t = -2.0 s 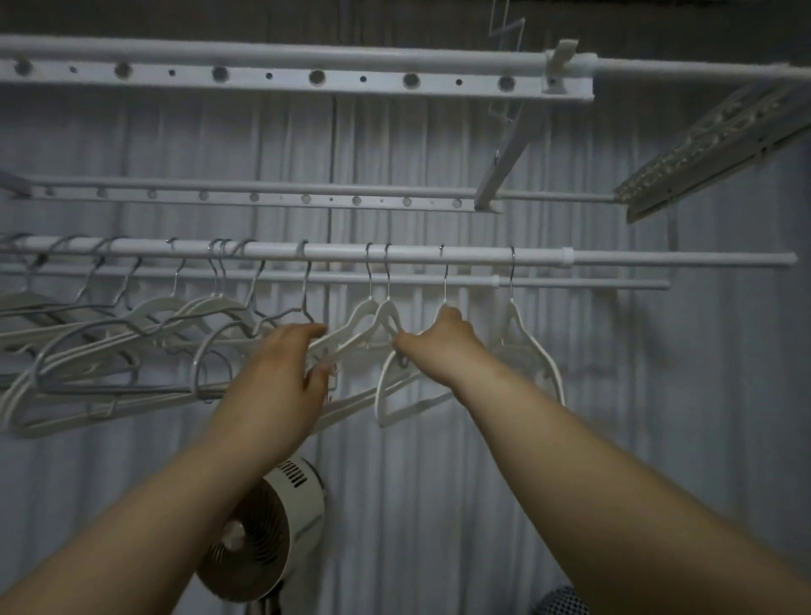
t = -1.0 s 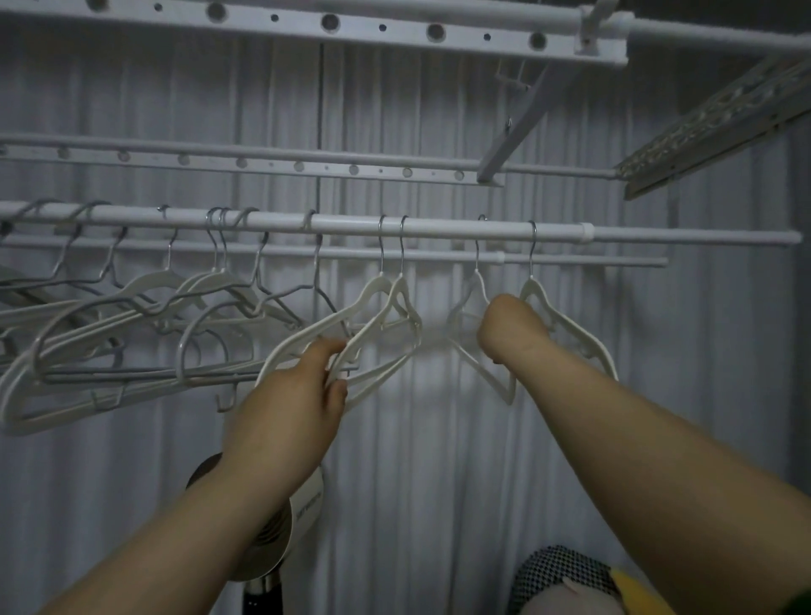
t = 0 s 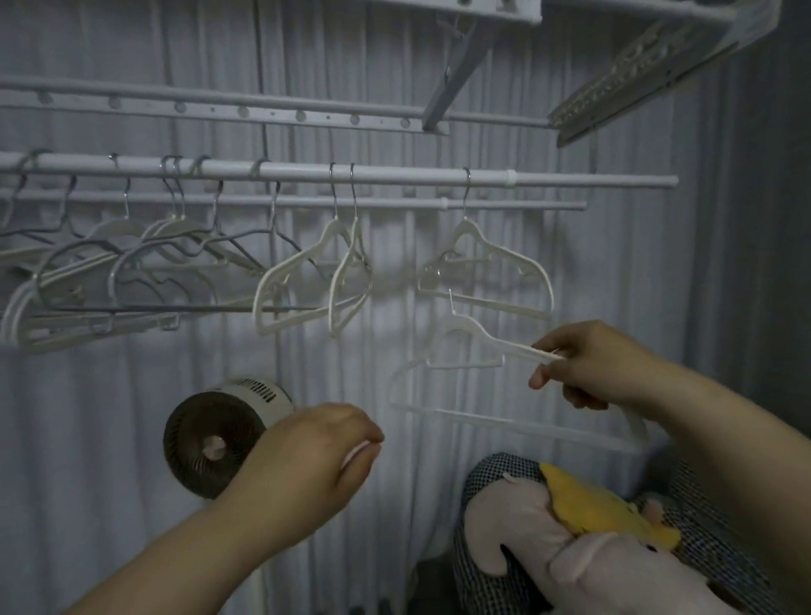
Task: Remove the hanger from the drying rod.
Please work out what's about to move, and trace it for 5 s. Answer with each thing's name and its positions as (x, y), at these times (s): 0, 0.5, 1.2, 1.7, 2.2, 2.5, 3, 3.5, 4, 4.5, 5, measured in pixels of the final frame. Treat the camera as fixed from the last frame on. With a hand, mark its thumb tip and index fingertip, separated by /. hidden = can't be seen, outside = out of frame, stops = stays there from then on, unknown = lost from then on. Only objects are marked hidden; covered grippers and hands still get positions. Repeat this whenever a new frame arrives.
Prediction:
white plastic hanger: (494, 380) (614, 460) (526, 493) (449, 337) (437, 261) (447, 255) (414, 270) (447, 258) (443, 253) (441, 260) (420, 265)
white plastic hanger: (484, 273) (484, 273) (484, 273) (497, 270) (463, 268) stops
left hand: (379, 445)/(382, 456) (445, 457)/(422, 388) (345, 473)/(366, 533) (395, 293)/(369, 312) (385, 233)/(379, 255) (394, 219)/(401, 227) (371, 234)/(365, 246) (389, 210)/(387, 223) (406, 223)/(392, 222) (408, 223)/(387, 231) (353, 163)/(338, 177)
right hand: (542, 371)/(523, 372) (750, 438)/(726, 433) (629, 398)/(622, 394) (562, 263)/(554, 261) (520, 202)/(506, 189) (485, 191)/(478, 165) (483, 197)/(476, 168) (488, 198)/(479, 171) (488, 199)/(478, 170) (488, 198)/(478, 167) (486, 181)/(474, 176)

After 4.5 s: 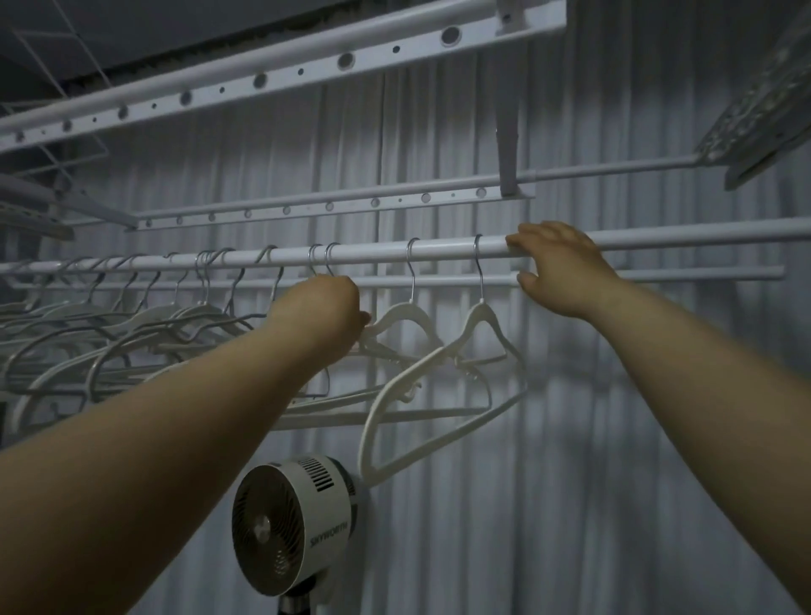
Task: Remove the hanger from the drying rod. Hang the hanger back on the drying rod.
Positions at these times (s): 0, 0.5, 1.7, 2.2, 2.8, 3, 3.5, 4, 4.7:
pair of white plastic hangers: (283, 370) (283, 370) (174, 377) (225, 375) (209, 374) (204, 373) (136, 379) outside outside
gray wire hanger: outside outside outside outside (96, 335) (135, 332) (135, 421) (55, 480) outside
left hand: (363, 307)/(341, 318) (191, 241)/(201, 258) (85, 357)/(137, 335) (140, 345)/(151, 357) (153, 312)/(175, 318) (177, 321)/(184, 323) (137, 362)/(149, 378) outside outside
right hand: (515, 268)/(505, 226) (464, 245)/(458, 239) (181, 357)/(229, 346) (292, 366)/(308, 349) (327, 362)/(337, 346) (335, 364)/(349, 343) (328, 383)/(336, 348) (185, 411)/(217, 400) outside

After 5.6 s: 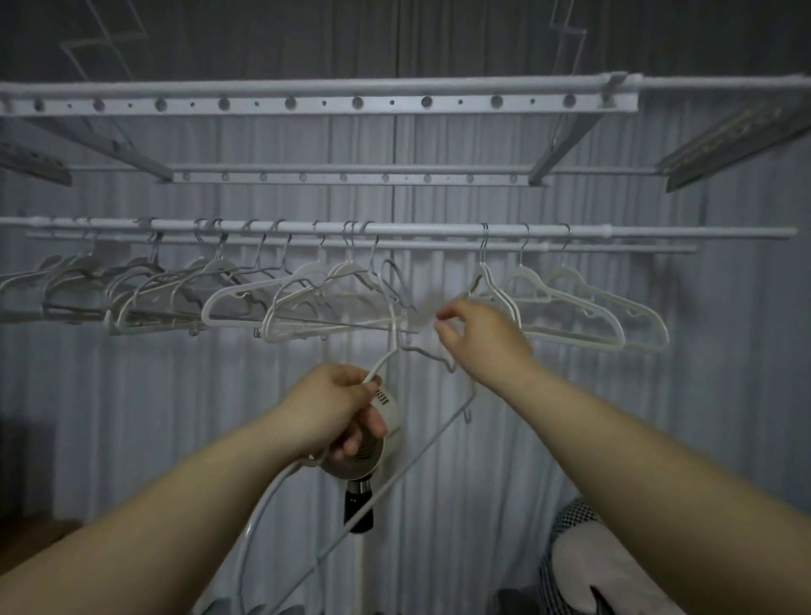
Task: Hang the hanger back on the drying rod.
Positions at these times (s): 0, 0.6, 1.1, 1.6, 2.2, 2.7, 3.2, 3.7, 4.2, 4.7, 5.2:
pair of white plastic hangers: (492, 302) (490, 311) (492, 316) (498, 317) (492, 310) stops
gray wire hanger: (361, 444) (414, 325) (424, 307) (431, 329) (468, 314) stops
gray wire hanger: (342, 302) (342, 302) (342, 302) (342, 302) (342, 302) (309, 297) (323, 282) (352, 300) (353, 332) (281, 408) (190, 482)
left hand: (375, 377)/(387, 391) (427, 282)/(430, 287) (436, 273)/(438, 276) (448, 283)/(447, 289) (351, 277)/(334, 255) (291, 275)/(282, 294) (287, 238)/(291, 257) (324, 250)/(324, 267) (278, 277)/(284, 299) (163, 307)/(144, 339) (79, 390)/(57, 440)
right hand: (439, 320)/(436, 318) (475, 294)/(489, 271) (492, 302)/(489, 286) (489, 302)/(488, 279) (459, 266)/(464, 248) (367, 257)/(371, 251) (408, 240)/(408, 222) (417, 243)/(412, 225) (382, 252)/(380, 232) (367, 314)/(354, 318) (254, 331)/(232, 339)

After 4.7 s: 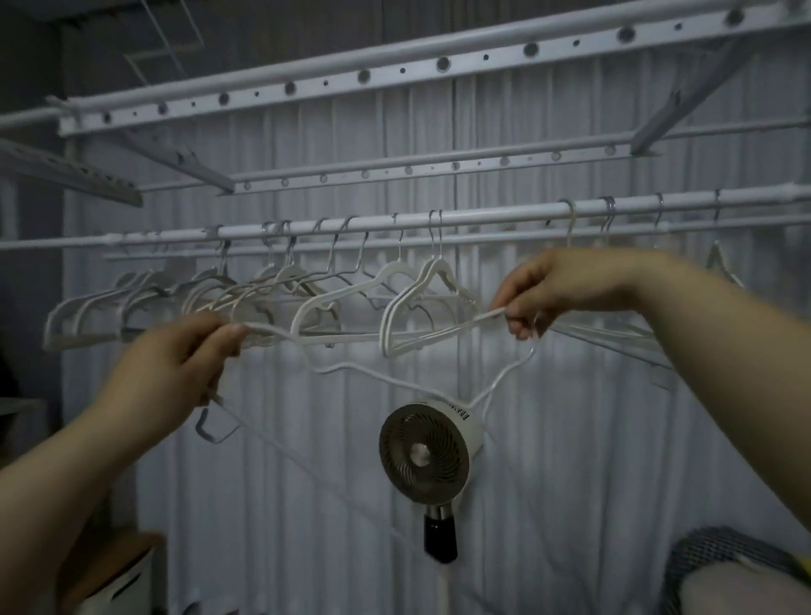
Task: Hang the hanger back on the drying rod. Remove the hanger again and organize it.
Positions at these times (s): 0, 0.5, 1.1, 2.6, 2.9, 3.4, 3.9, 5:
gray wire hanger: (596, 323) (596, 323) (596, 323) (598, 317) (603, 320) (612, 317) (614, 317) (490, 307)
gray wire hanger: (418, 450) (336, 560) outside (503, 343) (507, 325) (510, 317) (519, 327) (505, 304)
left hand: (260, 317)/(240, 360) (170, 442)/(145, 524) (122, 595)/(105, 553) (511, 296)/(503, 315) (510, 285)/(521, 305) (511, 284)/(527, 294) (537, 272)/(504, 284) (326, 290)/(325, 295)
right hand: (504, 315)/(493, 321) (386, 345)/(363, 358) (224, 331)/(208, 341) (619, 304)/(626, 271) (624, 297)/(616, 265) (636, 294)/(622, 282) (630, 288)/(615, 268) (418, 296)/(435, 271)

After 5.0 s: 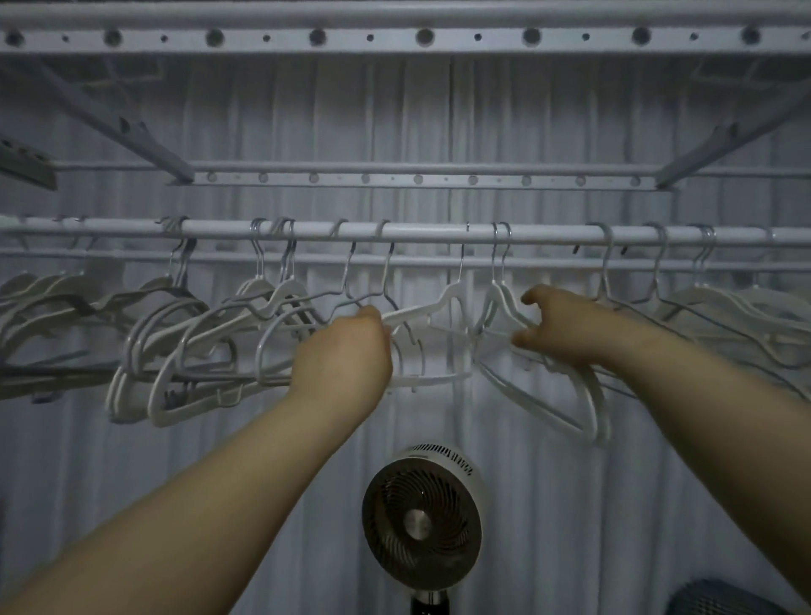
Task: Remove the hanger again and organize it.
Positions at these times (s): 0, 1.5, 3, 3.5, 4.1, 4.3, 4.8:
pair of white plastic hangers: (539, 355) (588, 339) (588, 339) (575, 364) (589, 372) (593, 368) (606, 367)
white plastic hanger: (418, 340) (422, 537) outside (421, 396) (471, 328) (469, 338) (510, 354)
left hand: (370, 319)/(362, 326) (237, 437)/(255, 472) outside (387, 354)/(401, 369) (442, 317)/(437, 323) (440, 329)/(440, 335) (504, 303)/(463, 298)
right hand: (509, 335)/(518, 301) (492, 379)/(471, 361) (399, 356)/(397, 386) (560, 335)/(579, 290) (581, 336)/(559, 317) (588, 338)/(572, 334) (587, 336)/(581, 330)

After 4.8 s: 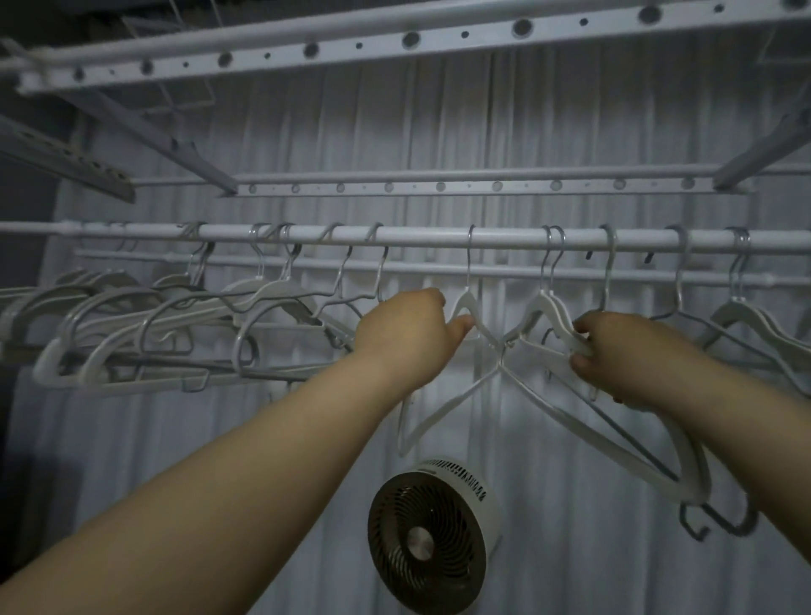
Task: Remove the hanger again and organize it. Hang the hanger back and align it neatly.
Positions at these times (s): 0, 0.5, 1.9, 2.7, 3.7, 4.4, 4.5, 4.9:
pair of white plastic hangers: (589, 387) (533, 361) (533, 361) (533, 361) (533, 361) (539, 377) (552, 372) (568, 369)
white plastic hanger: (454, 361) (450, 356) (476, 362) stops
gray wire hanger: (323, 342) (323, 342) (327, 361) (23, 567) outside (275, 417) (311, 389) (369, 342)
left hand: (468, 308)/(435, 302) (295, 305)/(269, 259) (289, 324)/(287, 333) outside outside (280, 359)/(295, 352) (319, 332)/(334, 324) (366, 295)/(377, 297)
right hand: (573, 350)/(572, 344) (427, 269)/(449, 248) (514, 349)/(508, 335) (260, 367)/(266, 350) (152, 424)/(77, 444) (488, 333)/(497, 312) (506, 341)/(505, 319) (511, 348)/(499, 336)

